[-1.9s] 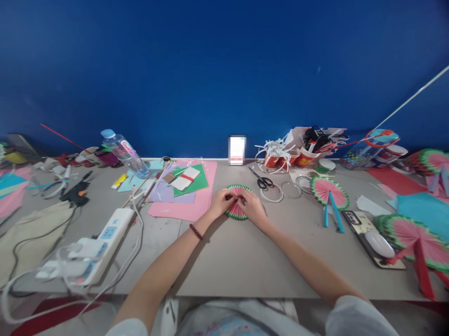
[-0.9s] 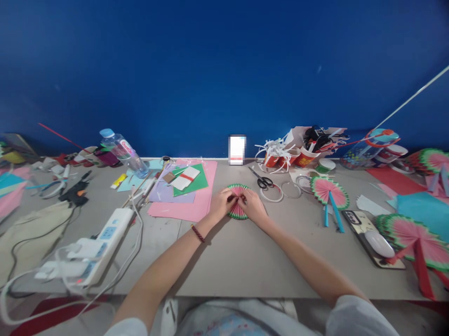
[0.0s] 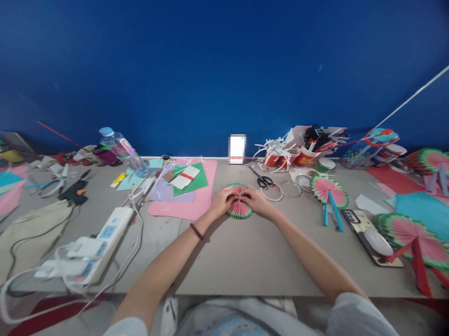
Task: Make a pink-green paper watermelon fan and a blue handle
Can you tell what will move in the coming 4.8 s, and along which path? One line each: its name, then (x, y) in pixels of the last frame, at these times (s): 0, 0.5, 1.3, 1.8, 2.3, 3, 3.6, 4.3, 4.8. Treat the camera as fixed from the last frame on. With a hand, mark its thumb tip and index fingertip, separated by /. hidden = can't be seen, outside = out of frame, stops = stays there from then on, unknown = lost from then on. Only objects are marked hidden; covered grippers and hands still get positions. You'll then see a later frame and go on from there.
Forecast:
pink-green pleated paper fan: (239, 201) (239, 201) (239, 199) (240, 199) (239, 199) (241, 188) stops
left hand: (237, 196)/(238, 199) (239, 196)/(238, 199) (235, 195)/(234, 199) (237, 197)/(239, 197) (237, 196)/(237, 198) (236, 192)/(236, 189) (237, 192)/(230, 192) (240, 196)/(232, 194) (234, 190)/(229, 183)
right hand: (241, 197)/(239, 200) (242, 193)/(239, 199) (245, 193)/(241, 198) (242, 196)/(242, 197) (241, 196)/(241, 199) (245, 189)/(242, 190) (243, 188)/(241, 189) (241, 191)/(237, 192) (240, 191)/(238, 190)

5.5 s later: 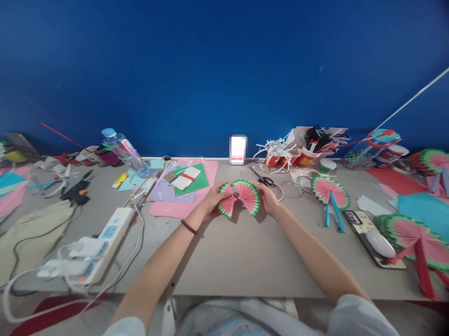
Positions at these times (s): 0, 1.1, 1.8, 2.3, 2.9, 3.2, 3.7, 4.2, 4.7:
pink-green pleated paper fan: (240, 195) (239, 203) (235, 189) (232, 189) (231, 190) (231, 192) (232, 193) (228, 188) (229, 190)
left hand: (234, 192)/(234, 185) (233, 189)/(228, 184) (234, 191)/(234, 185) (234, 190)/(230, 189) (234, 191)/(229, 191) (234, 191)/(232, 192) (234, 192)/(234, 194) (230, 186)/(229, 188) (232, 190)/(228, 191)
right hand: (254, 181)/(244, 184) (247, 195)/(245, 188) (247, 189)/(250, 183) (247, 187)/(247, 184) (247, 186)/(248, 184) stops

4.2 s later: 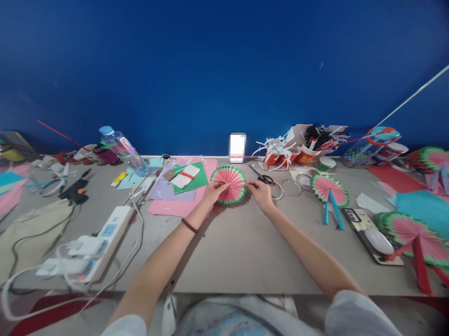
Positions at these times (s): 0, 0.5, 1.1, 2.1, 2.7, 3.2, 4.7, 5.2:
pink-green pleated paper fan: (228, 186) (228, 188) (230, 187) (230, 188) (229, 188) (229, 188) (230, 187) (230, 202)
left hand: (230, 185)/(228, 186) (232, 188)/(228, 189) (231, 187)/(228, 190) (232, 188)/(230, 191) (231, 188)/(227, 190) (231, 189)/(228, 190) (231, 188)/(229, 190) (210, 169)/(225, 181)
right hand: (247, 184)/(245, 185) (248, 182)/(246, 182) (246, 184)/(248, 188) (244, 185)/(245, 189) (248, 184)/(246, 186) (246, 186)/(245, 187) (246, 184)/(246, 187) (243, 193)/(244, 194)

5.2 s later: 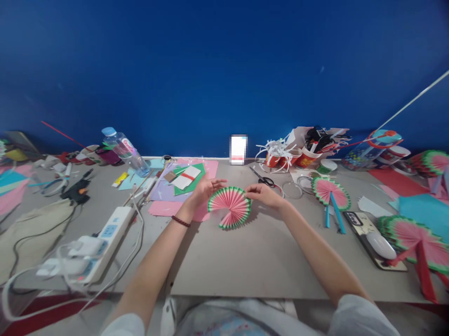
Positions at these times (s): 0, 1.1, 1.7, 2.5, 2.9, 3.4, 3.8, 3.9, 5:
left hand: (211, 171)/(226, 183) (238, 197)/(235, 194) (236, 196)/(236, 193) (242, 190)/(240, 184) (243, 191)/(241, 186) (244, 194)/(242, 190) (243, 194)/(238, 191) (243, 193)/(239, 191) (239, 192)/(236, 187)
right hand: (244, 195)/(244, 196) (241, 192)/(241, 192) (241, 191)/(241, 191) (242, 188)/(240, 188) (243, 188)/(242, 191) (242, 190)/(242, 192) (243, 188)/(241, 190) (244, 188)/(242, 188) (257, 182)/(256, 184)

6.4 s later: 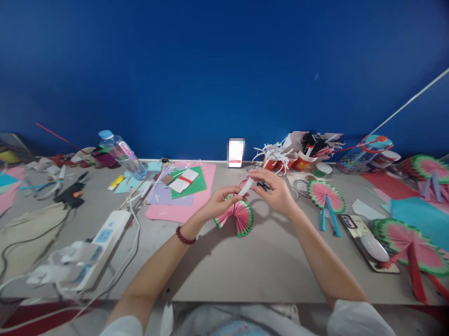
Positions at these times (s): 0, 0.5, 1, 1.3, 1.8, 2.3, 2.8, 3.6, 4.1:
thin white tape roll: (246, 188) (241, 193) (237, 197) (235, 197) (235, 198) (237, 198) (233, 194) (232, 194) (226, 192)
left hand: (244, 196)/(247, 198) (240, 190)/(240, 200) (237, 188)/(234, 198) (234, 187)/(232, 198) (235, 187)/(228, 199) (236, 187)/(231, 198) (232, 181)/(231, 188) (240, 190)/(238, 185) (236, 185)/(235, 184)
right hand: (252, 186)/(247, 175) (249, 192)/(240, 186) (244, 198)/(240, 197) (242, 199)/(237, 194) (241, 198)/(239, 197) (242, 198)/(239, 194) (241, 194)/(240, 189) (243, 187)/(241, 188) (263, 186)/(264, 185)

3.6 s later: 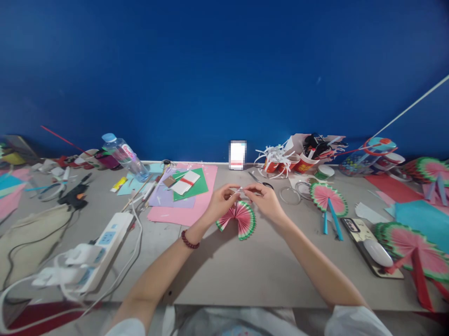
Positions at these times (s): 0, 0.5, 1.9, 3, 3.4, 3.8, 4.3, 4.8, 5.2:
thin white tape roll: (234, 198) (228, 196) (219, 184) (219, 185) (219, 185) (219, 185) (220, 187) (214, 184) hidden
black-handled scissors: (261, 183) (260, 183) (246, 190) (246, 191) (246, 191) (247, 191) (255, 185) (247, 183) (242, 189)
left hand: (242, 194)/(240, 188) (238, 189)/(237, 188) (225, 179)/(225, 177) (227, 181)/(226, 179) (227, 181)/(225, 179) (227, 180)/(225, 179) (228, 184)/(227, 180) (218, 181)/(220, 181) (226, 185)/(224, 188)
right hand: (245, 191)/(243, 191) (265, 189)/(266, 188) (247, 197)/(248, 194) (248, 195)/(249, 196) (249, 196)/(249, 196) (248, 195)/(249, 196) (253, 187)/(255, 187) (254, 188)/(252, 183) (251, 192)/(248, 187)

